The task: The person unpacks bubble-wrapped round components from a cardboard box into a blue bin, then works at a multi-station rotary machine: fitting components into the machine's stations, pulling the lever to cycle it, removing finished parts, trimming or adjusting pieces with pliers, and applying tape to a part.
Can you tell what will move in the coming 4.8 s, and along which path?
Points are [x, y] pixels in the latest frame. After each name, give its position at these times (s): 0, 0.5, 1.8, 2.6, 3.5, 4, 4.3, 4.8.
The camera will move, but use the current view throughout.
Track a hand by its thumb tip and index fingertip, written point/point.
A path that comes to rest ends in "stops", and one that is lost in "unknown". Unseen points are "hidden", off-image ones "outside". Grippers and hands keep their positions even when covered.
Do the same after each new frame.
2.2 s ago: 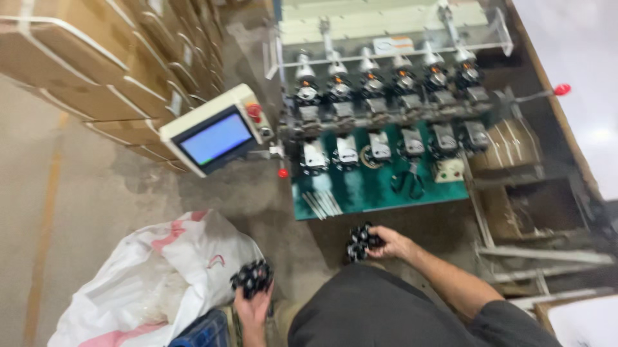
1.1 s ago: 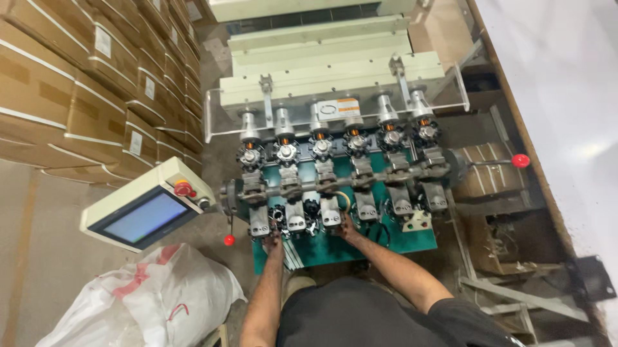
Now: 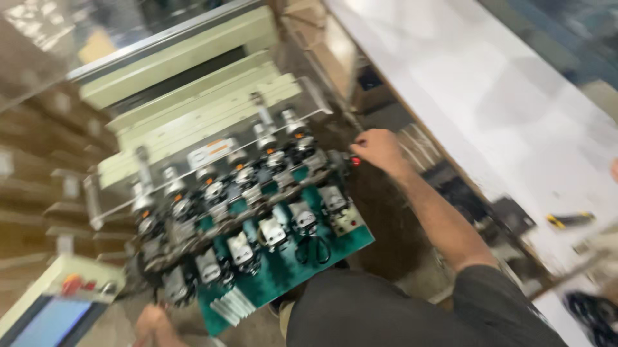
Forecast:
long lever with red knob: [361, 150] [364, 147] [369, 154] [370, 158] [371, 159] [378, 158] stops
short lever with red knob: [154, 305] hidden [166, 298] [168, 300] stops
left hand: [146, 290]/[155, 295] [161, 271]/[168, 272] [156, 297]/[161, 295] [157, 299]/[157, 299] [158, 298]/[161, 297] [152, 301]/[164, 293] [160, 295]/[166, 293] [160, 298]/[166, 295]
right hand: [352, 146]/[357, 142] [364, 155]/[365, 148] [375, 152]/[374, 148] [376, 155]/[375, 150] [376, 156]/[376, 150] [381, 158]/[381, 148] stops

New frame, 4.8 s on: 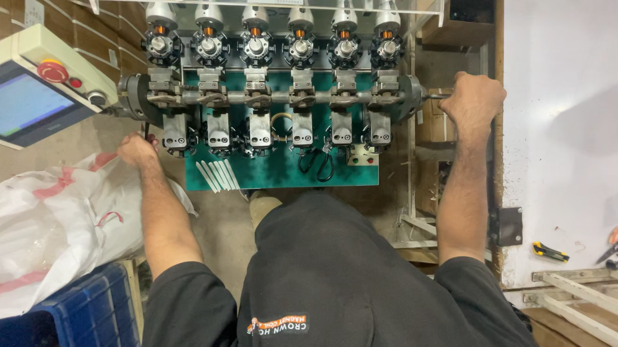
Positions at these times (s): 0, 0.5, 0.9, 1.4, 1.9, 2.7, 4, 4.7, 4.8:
short lever with red knob: [147, 136] [147, 136] [147, 137] [147, 137] [147, 139] [149, 142] [144, 150] stops
masking tape roll: [282, 127] [282, 127] [282, 127] [282, 127] [282, 127] [282, 127] [282, 127] [287, 140] [278, 153]
left hand: [131, 129]/[139, 129] [130, 129]/[139, 128] [131, 130]/[139, 129] [132, 131]/[140, 129] [130, 130]/[137, 128] [134, 132]/[141, 128] [242, 208]/[244, 205] [269, 162]/[271, 161] [263, 158]/[268, 160]
right hand: [448, 102]/[460, 90] [447, 104]/[459, 94] [443, 103]/[458, 95] [435, 106]/[456, 94] [435, 108]/[453, 93] [395, 128]/[405, 109] [351, 161]/[365, 163] [274, 154]/[277, 148] [268, 166]/[270, 161]

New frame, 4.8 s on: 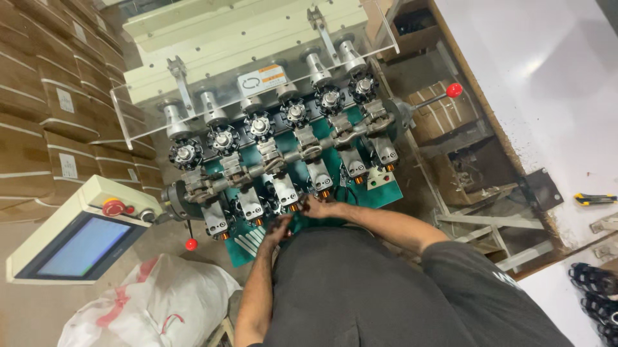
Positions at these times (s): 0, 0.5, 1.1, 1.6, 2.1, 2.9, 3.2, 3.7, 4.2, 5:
masking tape roll: [306, 200] [287, 229] [306, 252] [312, 253] [308, 253] [311, 251] [313, 259] [312, 261] [301, 262] [303, 264]
left hand: [295, 210]/[299, 210] [273, 211]/[289, 217] [315, 242]/[315, 241] [297, 206]/[294, 199] [316, 245]/[315, 245] [309, 237]/[305, 233] [300, 226]/[296, 223] [302, 233]/[296, 231] [286, 216]/[282, 214] [285, 225]/[280, 213]
right hand: [302, 215]/[301, 211] [297, 240]/[292, 231] [303, 242]/[307, 238] [308, 229]/[304, 230] [307, 240]/[301, 234] [308, 238]/[304, 237] [300, 239]/[301, 238] [304, 238]/[300, 239] [293, 239]/[294, 242] [291, 244]/[292, 246]

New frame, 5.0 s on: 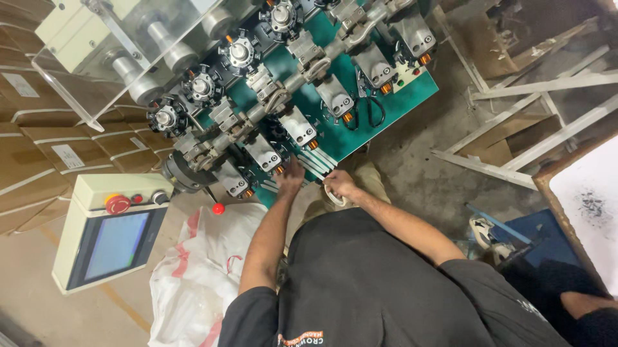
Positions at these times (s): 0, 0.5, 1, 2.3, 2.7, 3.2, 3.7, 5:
masking tape roll: [335, 192] [327, 193] [330, 188] [329, 195] [327, 197] [327, 198] [319, 198] [308, 123]
left hand: [304, 157]/[295, 145] [302, 155]/[290, 151] [314, 166]/[306, 162] [310, 171]/[305, 170] [298, 158]/[290, 156] [302, 177]/[299, 178] [294, 157]/[283, 157] [311, 173]/[317, 169]
right hand: [317, 176]/[318, 177] [314, 171]/[316, 173] [319, 175]/[314, 172] [315, 181]/[315, 178] [316, 176]/[312, 177] [310, 185]/[311, 181] [306, 176]/[308, 179] [351, 119]/[371, 110]

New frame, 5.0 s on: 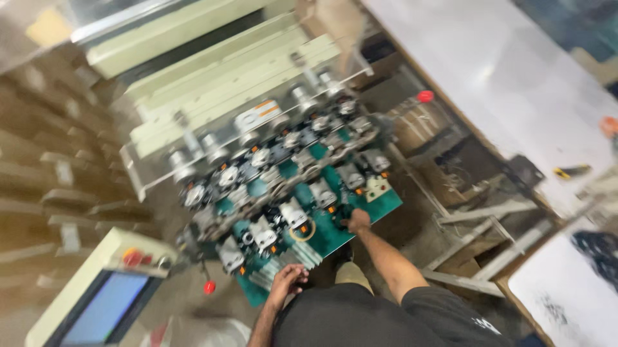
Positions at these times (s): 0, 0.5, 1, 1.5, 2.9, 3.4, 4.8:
black-handled scissors: [345, 216] [374, 256] [393, 128] [378, 115] [379, 114] [373, 119] [377, 128]
left hand: [298, 268]/[303, 266] [325, 252]/[330, 250] [360, 159]/[360, 157] [346, 111]/[337, 116] [343, 114]/[339, 117] [328, 106]/[328, 106] [338, 128]/[336, 123]
right hand: [334, 223]/[350, 218] [376, 275]/[377, 272] [401, 145]/[411, 132] [391, 123]/[397, 113] [393, 115]/[400, 107] [388, 121]/[393, 115] [391, 128]/[395, 123]

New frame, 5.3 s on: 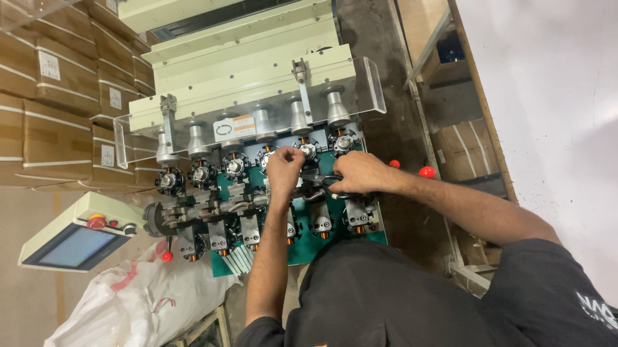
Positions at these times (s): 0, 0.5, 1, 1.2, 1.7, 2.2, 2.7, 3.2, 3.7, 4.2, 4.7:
black-handled scissors: [326, 180] [350, 191] [302, 183] [287, 185] [310, 193] [317, 198] [259, 192] [261, 204] [271, 200] [218, 200] [243, 204]
left hand: [301, 154]/[300, 154] [298, 169]/[302, 164] [267, 164]/[264, 166] [266, 159]/[266, 159] [264, 150]/[267, 148] [263, 176]/[269, 171] [234, 174]/[233, 175] [220, 170]/[221, 168] [221, 180]/[228, 174] [204, 176]/[205, 175] [196, 194]/[198, 186]
right hand: [333, 190]/[348, 182] [362, 199]/[371, 188] [313, 194]/[324, 176] [292, 194]/[305, 183] [320, 202]/[331, 191] [325, 206]/[332, 193] [267, 204]/[280, 188] [266, 216]/[278, 203] [277, 209]/[290, 198] [224, 209]/[238, 197] [248, 213]/[258, 201]

